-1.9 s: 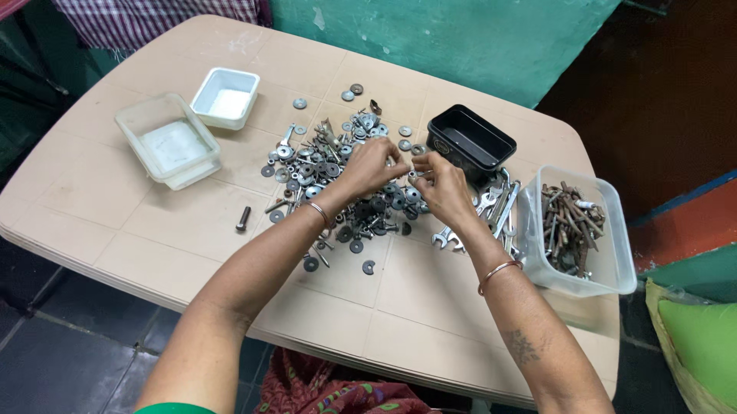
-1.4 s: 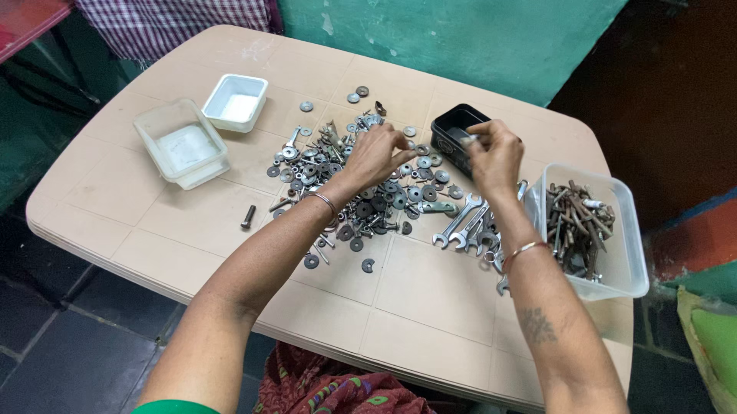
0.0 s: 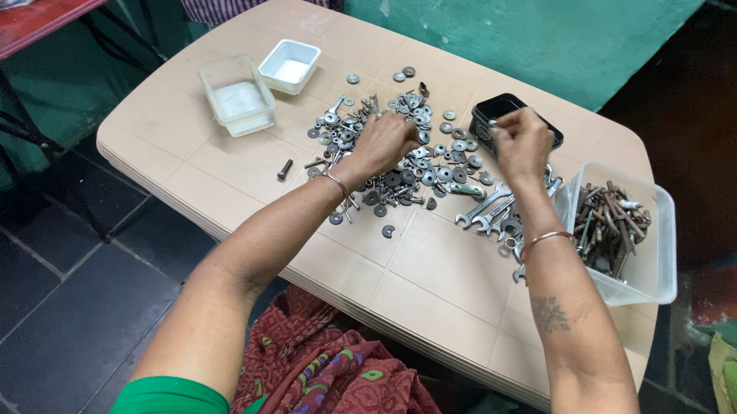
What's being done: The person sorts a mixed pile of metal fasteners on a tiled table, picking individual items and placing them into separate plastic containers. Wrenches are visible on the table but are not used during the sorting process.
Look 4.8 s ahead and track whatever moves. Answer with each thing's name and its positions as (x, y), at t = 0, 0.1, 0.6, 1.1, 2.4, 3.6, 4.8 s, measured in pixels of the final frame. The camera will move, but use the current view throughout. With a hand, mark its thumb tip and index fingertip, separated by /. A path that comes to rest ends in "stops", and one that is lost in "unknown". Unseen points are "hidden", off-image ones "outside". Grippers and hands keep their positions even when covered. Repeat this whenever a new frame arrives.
left hand: (416, 146)/(412, 144) (399, 147)/(409, 143) (402, 147)/(405, 143) (409, 126)/(407, 120) (395, 121)/(393, 130) (402, 122)/(400, 125) (396, 105)/(396, 110)
right hand: (498, 128)/(502, 123) (514, 125)/(518, 122) (527, 130)/(527, 128) (442, 113)/(445, 106) (399, 119)/(403, 109) (409, 118)/(413, 104) (401, 126)/(402, 118)

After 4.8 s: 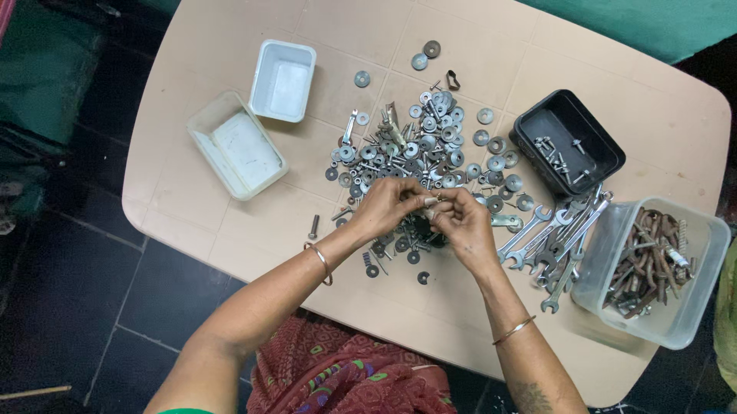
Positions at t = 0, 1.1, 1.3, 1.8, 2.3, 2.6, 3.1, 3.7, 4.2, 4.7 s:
small silver screw: (430, 201) (518, 164) hidden hidden hidden hidden hidden hidden hidden hidden
left hand: (427, 200)/(426, 196) (412, 199)/(407, 195) (422, 202)/(416, 197) (389, 227)/(385, 222) (381, 226)/(385, 222) (399, 232)/(398, 223) (413, 225)/(414, 219) (417, 232)/(415, 220) (417, 220)/(418, 208) (432, 243)/(436, 233)
right hand: (433, 214)/(433, 198) (525, 167)/(528, 161) (427, 206)/(425, 197) (570, 200)/(562, 199) (562, 217)/(563, 210) (437, 236)/(434, 231) (477, 233)/(480, 228) (601, 240)/(608, 234) (500, 236)/(498, 235) (436, 253)/(443, 242)

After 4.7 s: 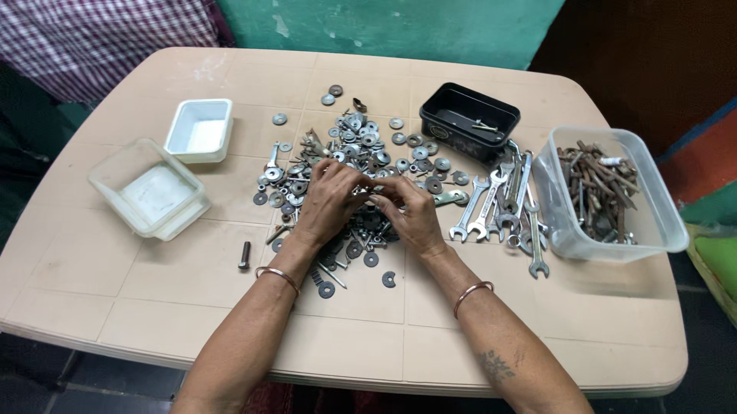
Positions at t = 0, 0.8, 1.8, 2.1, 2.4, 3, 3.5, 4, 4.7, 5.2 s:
small silver bolt: hidden hidden hidden hidden (374, 184) (391, 184) (508, 122) hidden hidden hidden
left hand: (368, 196)/(367, 181) (369, 195)/(358, 182) (372, 194)/(364, 190) (387, 184)/(362, 187) (379, 191)/(369, 186) (391, 187)/(388, 179) (373, 179)/(371, 160) (365, 171)/(364, 149) (371, 177)/(374, 157) (378, 171)/(375, 158)
right hand: (373, 200)/(376, 186) (493, 122)/(492, 115) (421, 177)/(414, 174) (412, 181)/(407, 177) (411, 182)/(406, 179) (395, 187)/(394, 179) (498, 141)/(506, 127) (476, 163)/(479, 136) (431, 171)/(430, 158) (427, 174)/(426, 163)

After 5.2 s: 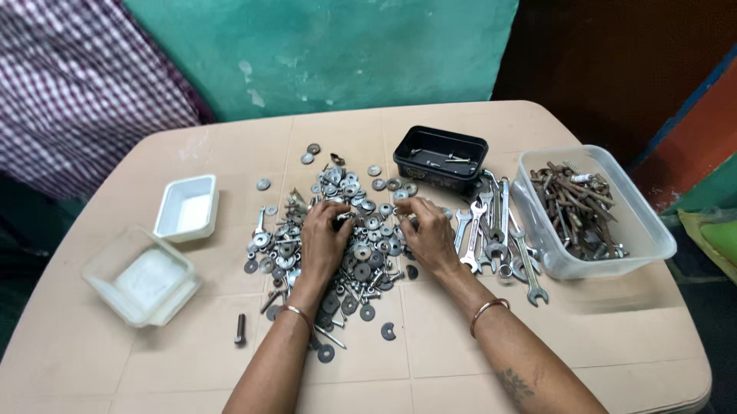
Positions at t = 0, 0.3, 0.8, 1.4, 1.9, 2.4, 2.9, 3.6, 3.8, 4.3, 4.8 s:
small metal screw: hidden hidden hidden (326, 219) (369, 231) (460, 155) hidden hidden hidden hidden hidden
left hand: (352, 220)/(348, 208) (356, 220)/(351, 194) (357, 221)/(349, 217) (335, 214)/(335, 209) (369, 232)/(366, 225) (329, 208)/(320, 196) (330, 189)/(332, 178) (350, 195)/(331, 192) (350, 194)/(327, 192) (396, 226)/(388, 229) (388, 215)/(384, 221)
right hand: (400, 215)/(397, 205) (401, 219)/(397, 212) (397, 217)/(395, 211) (397, 218)/(392, 211) (376, 238)/(373, 231) (443, 180)/(454, 165) (442, 203)/(448, 172) (438, 202)/(442, 184) (442, 202)/(445, 185) (402, 215)/(396, 202) (401, 218)/(398, 211)

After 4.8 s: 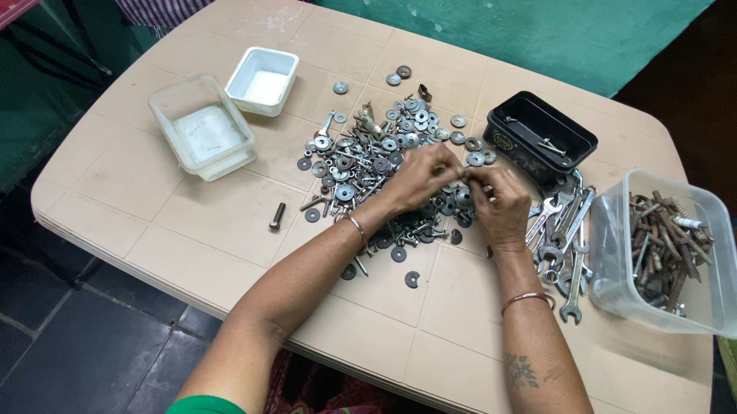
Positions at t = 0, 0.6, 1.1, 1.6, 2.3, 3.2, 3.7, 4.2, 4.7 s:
brass-coloured metal piece: (368, 120) (373, 118) (397, 112) (424, 129) (431, 144) (477, 145) hidden hidden hidden
thin metal screw: (464, 173) (515, 183) (515, 174) (558, 147) (542, 142) hidden hidden hidden hidden
left hand: (459, 171)/(450, 175) (374, 137)/(373, 126) (388, 107)/(400, 117) (417, 124)/(425, 135) (422, 134)/(425, 136) (397, 108)/(399, 108) (399, 133)/(394, 110) (431, 180)/(441, 157) (348, 94)/(347, 90)
right hand: (470, 179)/(472, 171) (502, 167)/(509, 169) (506, 167)/(512, 168) (555, 158)/(559, 159) (544, 161)/(546, 152) (487, 135)/(491, 138) (542, 139)/(544, 129) (463, 150)/(467, 139) (454, 167)/(453, 164)

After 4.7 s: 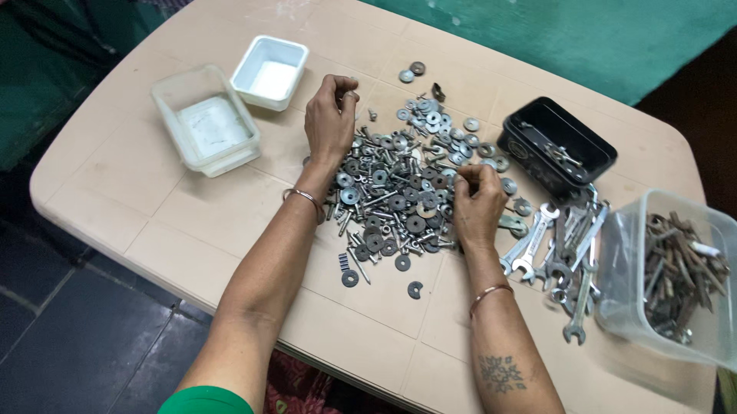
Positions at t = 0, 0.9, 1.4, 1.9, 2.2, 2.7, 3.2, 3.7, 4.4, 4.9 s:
left hand: (353, 90)/(352, 86) (431, 131)/(429, 128) (448, 140)/(440, 136) (402, 143)/(405, 127) (405, 140)/(406, 128) (406, 143)/(406, 132) (404, 143)/(404, 132) (409, 139)/(410, 130) (455, 168)/(455, 158) (443, 163)/(445, 144)
right hand: (460, 177)/(460, 174) (446, 166)/(457, 166) (439, 164)/(442, 165) (577, 169)/(580, 154) (567, 173)/(578, 154) (557, 177)/(579, 152) (538, 181)/(549, 175) (535, 178)/(542, 168) (458, 170)/(463, 160) (492, 162)/(495, 163)

